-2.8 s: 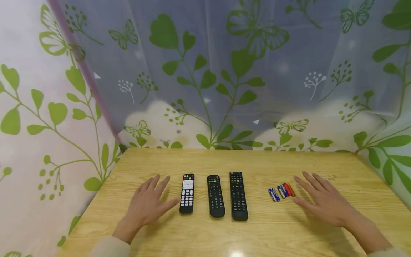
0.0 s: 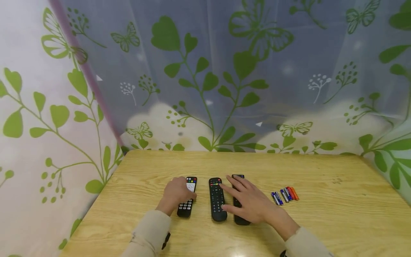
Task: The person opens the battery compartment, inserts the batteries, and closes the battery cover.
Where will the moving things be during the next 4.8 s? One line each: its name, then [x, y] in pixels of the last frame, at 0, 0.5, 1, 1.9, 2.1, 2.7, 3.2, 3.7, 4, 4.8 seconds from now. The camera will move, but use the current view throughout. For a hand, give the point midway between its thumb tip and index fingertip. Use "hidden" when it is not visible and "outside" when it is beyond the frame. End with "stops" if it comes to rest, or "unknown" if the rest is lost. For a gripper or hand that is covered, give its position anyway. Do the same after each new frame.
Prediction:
black remote with white buttons: [187, 198] [184, 190] [195, 181] [215, 184] [218, 186] [214, 190] [217, 186] [221, 186] [222, 188] [223, 194]
black battery cover: hidden hidden hidden hidden hidden [218, 205] [221, 200] [227, 200] [229, 202] [230, 206]
left hand: [192, 189] [187, 182] [197, 173] [216, 175] [218, 176] [218, 172] [220, 168] [222, 166] [224, 167] [225, 173]

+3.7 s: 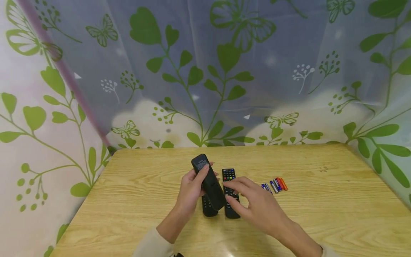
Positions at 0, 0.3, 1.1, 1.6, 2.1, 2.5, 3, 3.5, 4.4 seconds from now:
black remote with white buttons: [209, 182] [210, 183] [211, 189] stops
black battery cover: [216, 196] [217, 197] [219, 201] [219, 204] [218, 203] [218, 204] [219, 203] [222, 199] [283, 167]
left hand: [210, 162] [212, 163] [213, 169] stops
right hand: [223, 188] [216, 191] [214, 196] [213, 198] [215, 194] [215, 196] [217, 197] [220, 196] [278, 165]

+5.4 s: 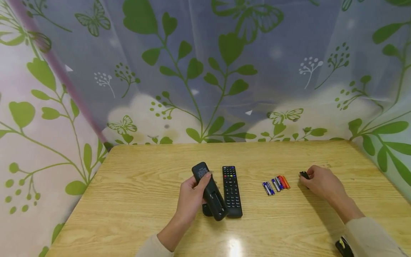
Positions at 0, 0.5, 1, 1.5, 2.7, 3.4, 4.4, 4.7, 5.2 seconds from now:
black remote with white buttons: [210, 191] [207, 191] [206, 191] stops
orange battery: [286, 182] [286, 182] [286, 182] [286, 182] [285, 179] [290, 177] [250, 190] [228, 202] [215, 208]
left hand: [210, 171] [207, 170] [205, 170] [203, 171] [201, 172] [201, 172] [202, 173] stops
right hand: [299, 175] [298, 176] [296, 171] [276, 171] [280, 176] [283, 175] [246, 185] [226, 198] [214, 208]

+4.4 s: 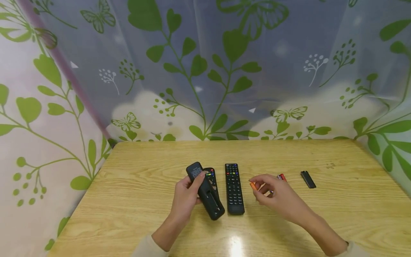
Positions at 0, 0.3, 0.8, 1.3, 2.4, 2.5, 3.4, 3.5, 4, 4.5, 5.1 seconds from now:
orange battery: [253, 187] [231, 199] [217, 205] [219, 211] [215, 207] stops
right hand: [248, 183] [229, 195] [217, 204] [215, 209] [217, 210] stops

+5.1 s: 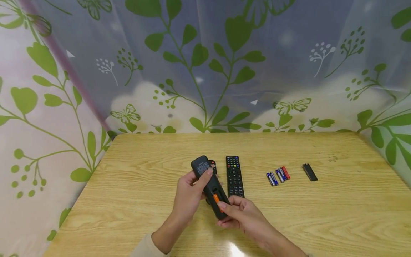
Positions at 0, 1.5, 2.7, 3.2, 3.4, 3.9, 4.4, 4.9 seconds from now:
black remote with white buttons: [211, 187] [200, 181] [203, 181] [204, 181] [205, 182] [206, 182] stops
orange battery: [217, 200] [207, 197] [210, 197] [212, 197] [212, 198] [213, 197] [214, 198] [216, 199]
red battery: [286, 173] hidden [285, 171] [292, 173] [292, 173] [281, 169] [244, 183] [223, 193]
left hand: [212, 168] [200, 164] [204, 163] [205, 163] [205, 164] [206, 164] [207, 165] [209, 166]
right hand: [219, 201] [261, 165] [279, 168] [286, 168] [286, 167] [275, 162] [241, 178] [222, 189]

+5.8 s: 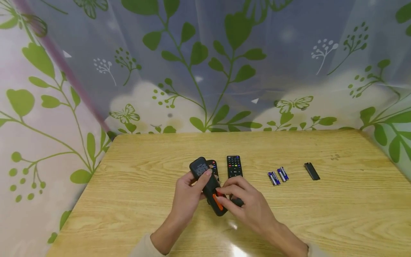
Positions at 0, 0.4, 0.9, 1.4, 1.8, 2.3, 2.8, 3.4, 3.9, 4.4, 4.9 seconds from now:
red battery: [220, 196] [222, 199] [221, 198] [222, 200] [222, 201] [224, 202] [225, 204] [227, 206] [226, 206] [219, 201] [217, 201]
right hand: [216, 192] [218, 186] [216, 192] [216, 192] [216, 195] [217, 198] [218, 198] [219, 200] [219, 198] [262, 174] [303, 147]

